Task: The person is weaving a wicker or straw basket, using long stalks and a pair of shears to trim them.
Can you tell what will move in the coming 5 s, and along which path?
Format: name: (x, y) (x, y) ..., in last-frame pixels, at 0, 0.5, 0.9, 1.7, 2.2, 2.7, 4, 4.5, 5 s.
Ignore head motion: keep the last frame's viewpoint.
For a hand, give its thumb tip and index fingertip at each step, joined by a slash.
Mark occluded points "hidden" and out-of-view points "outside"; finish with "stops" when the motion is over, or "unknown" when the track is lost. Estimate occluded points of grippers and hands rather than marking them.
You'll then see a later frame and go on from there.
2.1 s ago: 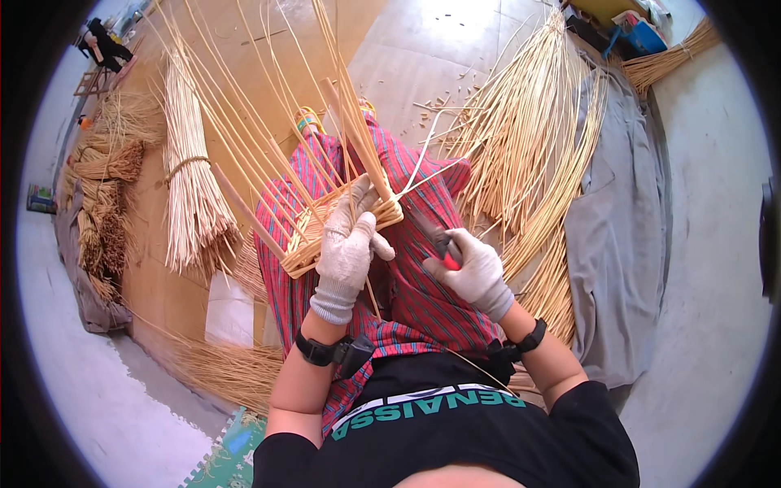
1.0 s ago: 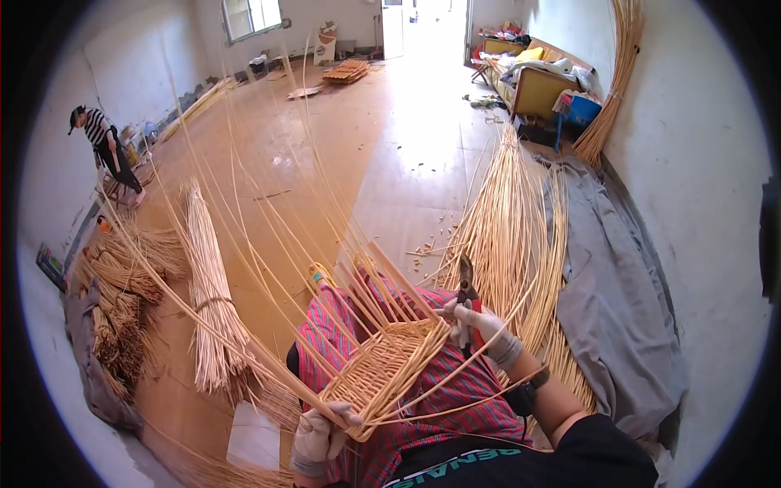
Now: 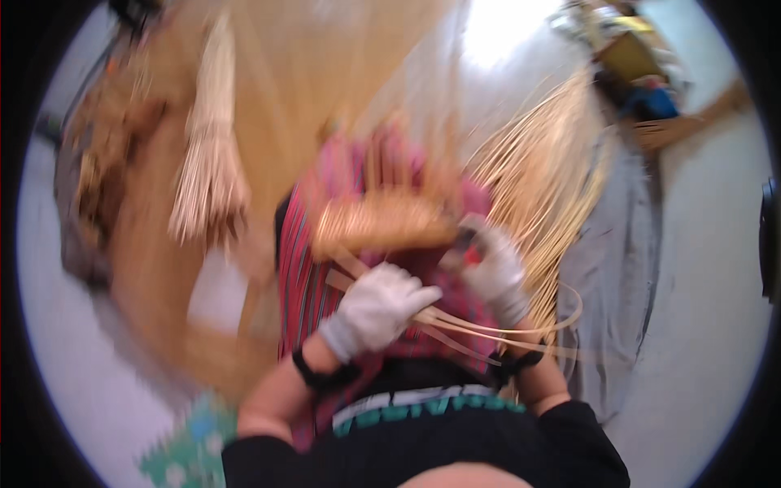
partly woven wicker basket: (381, 224) (391, 227) (393, 224) (392, 223) (391, 227) (391, 227) (377, 227) (387, 242) (380, 241)
red-handled shears: (465, 245) (381, 262) (380, 254) (384, 255) (383, 278) (485, 253) (595, 165) (485, 299) (484, 288)
pair of long wicker strands: (451, 323) (452, 366) (478, 333) (481, 359) (450, 315) (141, 307) hidden hidden hidden
thin wicker offcuts: hidden hidden hidden hidden hidden hidden (576, 139) (440, 284) (470, 297)
left hand: (423, 315)/(434, 293) (416, 362)/(410, 340) (419, 335)/(421, 311) (424, 354)/(425, 335) (395, 322)/(401, 300) (186, 346)/(187, 355) (332, 273)/(321, 265) (355, 271)/(340, 242) (429, 276)/(443, 256)
right hand: (448, 262)/(468, 223) (389, 287)/(396, 238) (393, 269)/(395, 242) (387, 283)/(400, 243) (395, 298)/(391, 268) (465, 264)/(479, 249) (587, 153)/(576, 117) (478, 304)/(486, 279) (473, 306)/(496, 275)

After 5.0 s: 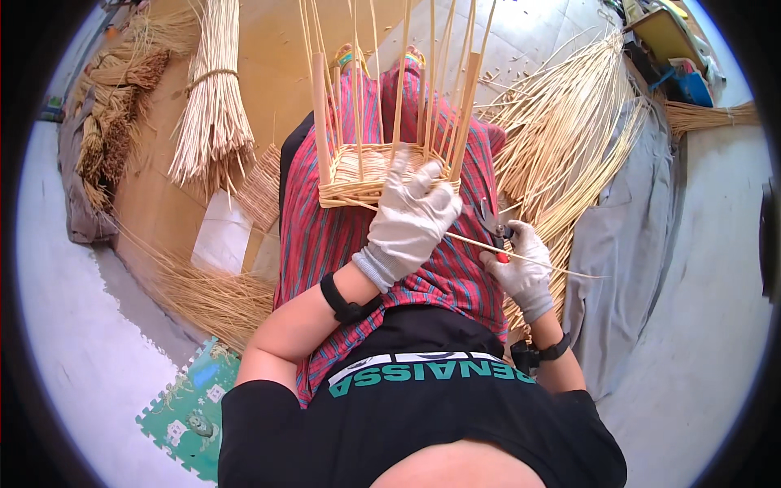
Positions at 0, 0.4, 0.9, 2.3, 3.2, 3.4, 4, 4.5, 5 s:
red-handled shears: (498, 237) (448, 218) (438, 213) (465, 242) (455, 241) (470, 238) (499, 205) (505, 202) (531, 203)
thin wicker offcuts: (482, 245) (471, 303) (458, 320) (397, 118) (460, 111) (447, 85) (180, 231) (227, 257) hidden
left hand: (439, 218)/(457, 197) (409, 253)/(423, 242) (395, 240)/(411, 236) (404, 164)/(403, 148) (472, 121)/(461, 114) (455, 105)/(451, 96) (214, 241)/(209, 230) (278, 273)/(275, 268) (251, 263)/(250, 258)
right hand: (485, 256)/(513, 225) (451, 238)/(468, 193) (442, 233)/(457, 193) (458, 244)/(442, 249) (457, 210)/(429, 233) (465, 216)/(450, 233) (502, 190)/(491, 189) (507, 182)/(491, 183) (520, 179)/(499, 184)

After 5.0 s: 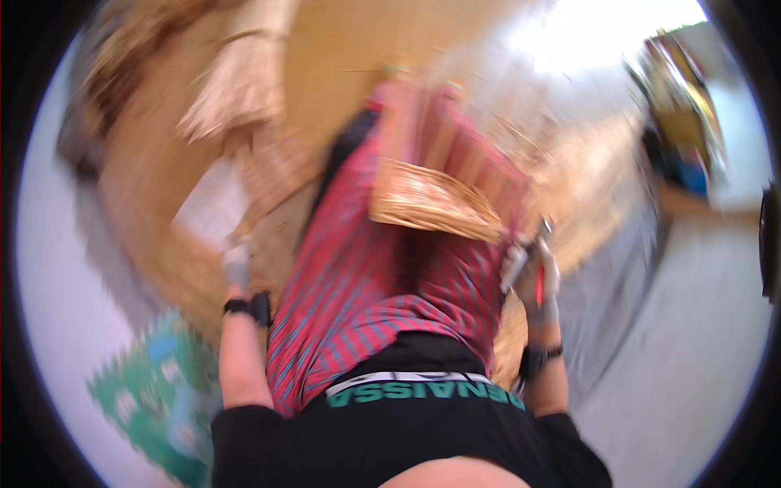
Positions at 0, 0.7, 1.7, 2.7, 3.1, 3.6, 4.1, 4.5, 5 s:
partly woven wicker basket: (434, 203) (418, 199) (442, 211) (416, 191) (417, 185) (384, 185) (423, 186) (404, 190) (404, 190)
red-handled shears: (538, 259) hidden hidden hidden hidden hidden (442, 313) stops
single wicker stalk: hidden hidden (457, 148) (457, 148) (514, 97) (505, 68) (507, 252) hidden hidden
left hand: (231, 248)/(231, 243) (466, 243)/(489, 217) (368, 241)/(372, 208) (356, 200)/(349, 171) (392, 211)/(414, 190) (375, 216)/(395, 191) (424, 228)/(430, 199) (475, 305)/(473, 308) (472, 296)/(470, 305)
right hand: (534, 235)/(513, 234) (452, 292)/(451, 292) (484, 242)/(506, 230) (444, 209)/(463, 176) (506, 105)/(486, 101) (527, 97)/(509, 85) (502, 269)/(503, 271) (480, 270)/(477, 265) (474, 248)/(474, 253)

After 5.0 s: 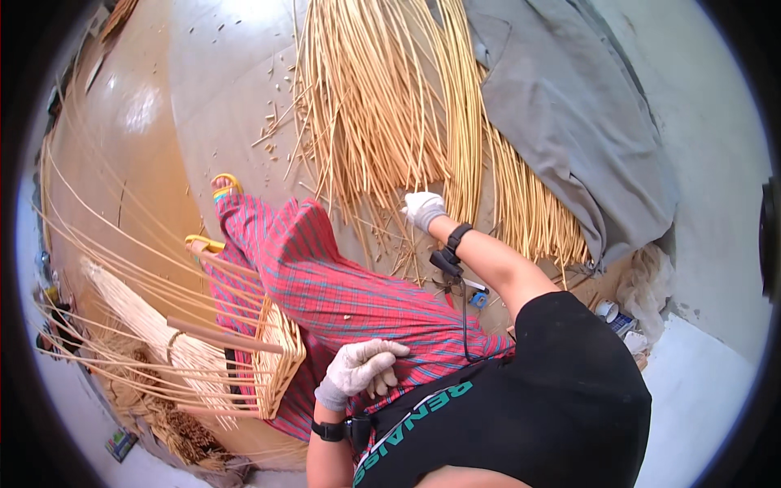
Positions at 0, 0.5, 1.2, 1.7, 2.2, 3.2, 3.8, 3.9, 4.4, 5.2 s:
right hand: (404, 209)/(412, 206) (468, 198)/(469, 194) (448, 117)/(454, 109) (402, 127)/(406, 121) (456, 118)/(456, 100) (476, 102)/(478, 83) (464, 116)/(466, 114) (466, 112)/(467, 106) (418, 79)/(421, 79) (410, 140)/(412, 139)

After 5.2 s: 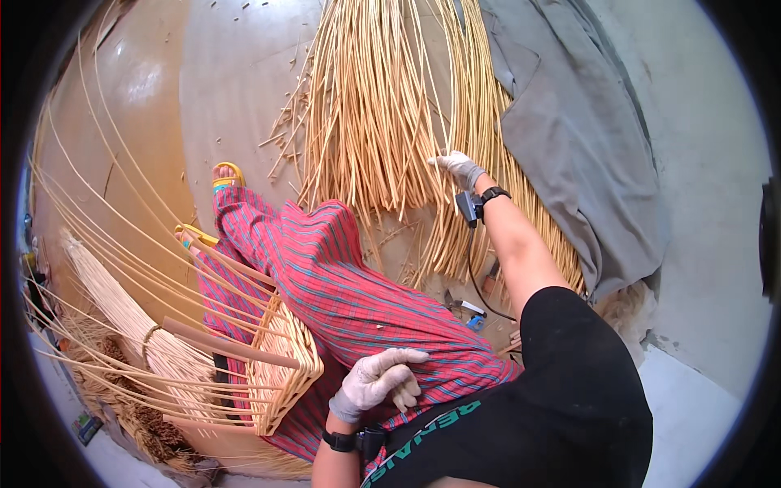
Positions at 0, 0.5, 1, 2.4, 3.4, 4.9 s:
thick bunch of long stalks: hidden (423, 135) (406, 148) (431, 97) (356, 277) (184, 280)
left hand: (403, 369)/(421, 358) (405, 368)/(424, 357) (401, 373)/(419, 362) (403, 357)/(418, 344) (372, 338)/(375, 304) (326, 444)/(317, 450)
right hand: (427, 159)/(427, 159) (424, 159)/(412, 157) (398, 181)/(411, 174) (440, 167)/(440, 167) (366, 399)/(344, 383) (372, 238)/(360, 235)

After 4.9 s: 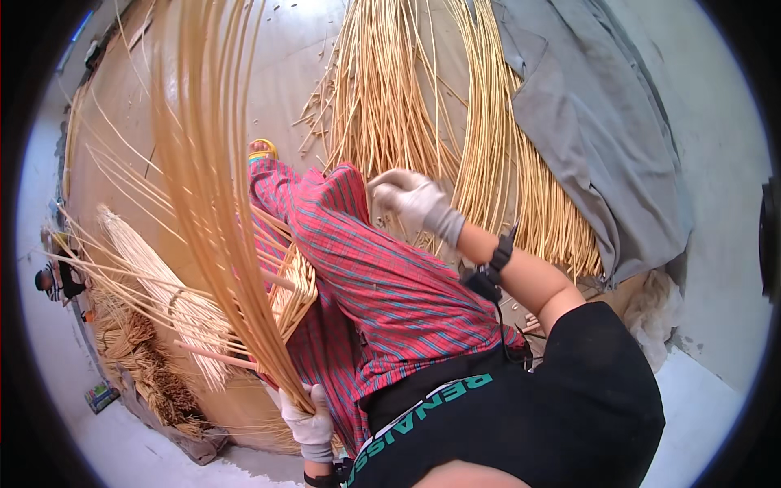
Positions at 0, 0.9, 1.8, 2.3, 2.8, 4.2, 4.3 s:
thick bunch of long stalks: (214, 220) (266, 219) (279, 222) (279, 218) (279, 218) (307, 213) (307, 213)
small bunch of long stalks: hidden (414, 121) (428, 116) (423, 124) (425, 123) (431, 84) (429, 83)
left hand: (317, 386)/(308, 391) (331, 378)/(317, 377) (335, 380)/(323, 380) (335, 382)/(323, 382) (335, 380)/(322, 381) (346, 383)/(328, 375) (345, 383)/(328, 376)
right hand: (377, 191)/(368, 190) (400, 134)/(405, 136) (418, 141)/(433, 135) (415, 152)/(426, 144) (414, 148)/(425, 141) (441, 127)/(441, 122) (439, 129)/(439, 126)

